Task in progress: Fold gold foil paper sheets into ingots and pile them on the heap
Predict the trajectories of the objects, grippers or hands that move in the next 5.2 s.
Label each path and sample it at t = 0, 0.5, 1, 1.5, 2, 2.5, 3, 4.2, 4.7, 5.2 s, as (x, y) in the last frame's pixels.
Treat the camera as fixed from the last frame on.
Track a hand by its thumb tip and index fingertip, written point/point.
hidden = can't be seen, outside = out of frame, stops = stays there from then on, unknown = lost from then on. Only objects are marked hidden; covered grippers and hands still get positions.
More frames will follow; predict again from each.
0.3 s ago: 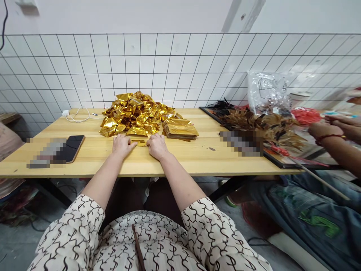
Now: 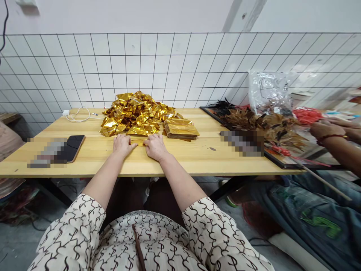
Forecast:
left hand: (135, 144)/(130, 145) (133, 144)/(130, 145) (127, 143)/(126, 145) (134, 146)/(140, 147) (134, 147)/(140, 147) (144, 149)/(141, 140) (140, 151)/(135, 141) (131, 145)/(131, 145) (133, 145)/(129, 146) (130, 140)/(132, 140)
right hand: (145, 145)/(141, 145) (144, 147)/(140, 150) (152, 147)/(145, 149) (151, 146)/(146, 149) (135, 150)/(138, 141) (135, 152)/(137, 140) (135, 151)/(138, 140) (151, 148)/(146, 146) (142, 145)/(142, 144) (144, 138)/(141, 140)

